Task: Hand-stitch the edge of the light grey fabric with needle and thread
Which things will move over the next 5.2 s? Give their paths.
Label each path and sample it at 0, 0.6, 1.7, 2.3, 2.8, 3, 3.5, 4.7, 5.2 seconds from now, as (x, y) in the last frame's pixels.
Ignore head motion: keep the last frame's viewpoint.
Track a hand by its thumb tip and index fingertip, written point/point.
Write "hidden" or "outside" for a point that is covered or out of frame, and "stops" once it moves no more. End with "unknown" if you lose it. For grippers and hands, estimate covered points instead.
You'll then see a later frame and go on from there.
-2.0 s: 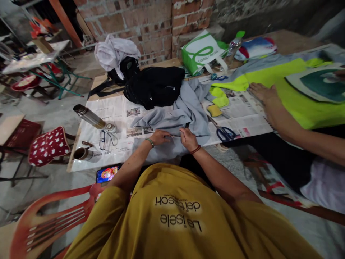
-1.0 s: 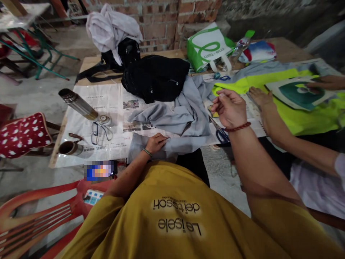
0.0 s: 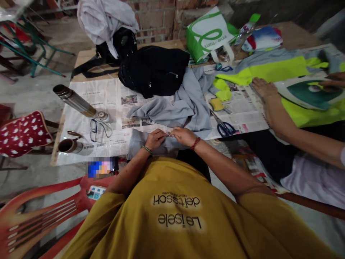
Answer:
sewing needle with thread: (169, 134) (169, 135) (168, 134) (169, 132) (168, 131) (166, 134) (171, 136) (166, 131) (172, 120)
right hand: (173, 135)/(169, 136) (173, 137)/(170, 138) (173, 135)/(167, 136) (168, 130)/(170, 134) (168, 131)/(170, 135) (166, 132)/(169, 137) (172, 137)/(171, 140) (167, 130)/(166, 132) (171, 118)/(173, 120)

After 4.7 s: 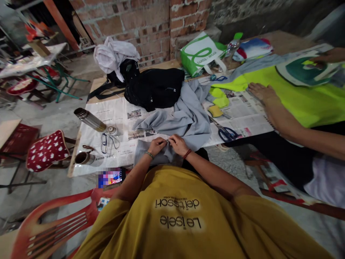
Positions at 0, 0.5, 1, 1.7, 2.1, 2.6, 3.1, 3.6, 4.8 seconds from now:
sewing needle with thread: (168, 140) (172, 130) (172, 117) (173, 124) (180, 131) (174, 140) (171, 145) stops
right hand: (169, 139)/(168, 141) (171, 127)/(173, 130) (171, 115)/(173, 117) (174, 125)/(170, 125) (182, 134)/(178, 131) (176, 140)/(172, 139) (172, 148)/(170, 148) (171, 147)/(170, 148) (169, 145)/(167, 148)

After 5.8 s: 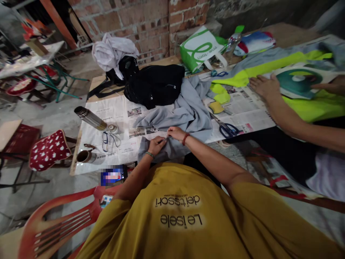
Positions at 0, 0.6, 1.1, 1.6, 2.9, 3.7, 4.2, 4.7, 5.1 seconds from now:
sewing needle with thread: (167, 133) (171, 118) (189, 101) (172, 118) (166, 135) (165, 136) (166, 134) (169, 140) (165, 139)
right hand: (168, 133)/(167, 135) (170, 118)/(171, 118) (187, 97)/(187, 98) (172, 120)/(170, 119) (170, 135)/(166, 139) (166, 137)/(166, 139) (167, 133)/(167, 137) (171, 144)/(168, 143) (166, 142)/(164, 142)

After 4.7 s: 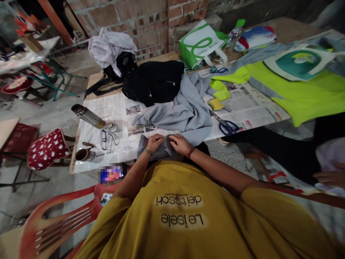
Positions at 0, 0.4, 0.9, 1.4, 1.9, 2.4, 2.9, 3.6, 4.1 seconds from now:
sewing needle with thread: (169, 138) (164, 137) (164, 137) (164, 134) (165, 134) (173, 113) (191, 102) (166, 141) (165, 140)
right hand: (170, 142)/(167, 141) (166, 140)/(164, 140) (166, 137)/(164, 139) (165, 135)/(164, 138) (165, 136)/(163, 137) (171, 112)/(173, 114) (192, 98)/(191, 100) (166, 143)/(166, 146) (166, 141)/(166, 146)

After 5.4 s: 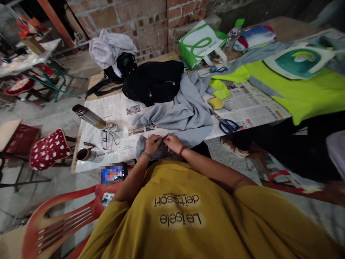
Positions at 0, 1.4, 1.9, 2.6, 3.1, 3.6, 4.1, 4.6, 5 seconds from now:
sewing needle with thread: (163, 140) (163, 132) (165, 116) (178, 102) (181, 101) (171, 119) (161, 134) (159, 130) (158, 128)
right hand: (164, 141)/(164, 144) (162, 130)/(162, 131) (163, 115)/(164, 116) (177, 99)/(179, 101) (179, 100)/(180, 100) unknown

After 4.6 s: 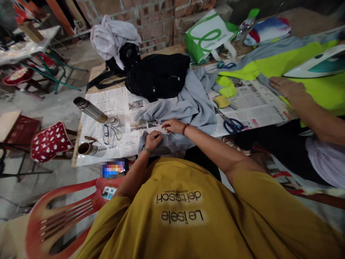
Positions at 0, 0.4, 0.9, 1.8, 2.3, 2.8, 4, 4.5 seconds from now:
sewing needle with thread: (162, 127) (160, 124) (163, 128) (162, 131) (166, 137) (162, 133) (167, 111) (192, 101)
right hand: (166, 129)/(160, 129) (163, 131)/(158, 125) (161, 129)/(163, 128) (162, 129)/(161, 132) (167, 138)/(166, 138) (163, 135)/(162, 136) (165, 110)/(167, 109) (190, 99)/(190, 102)

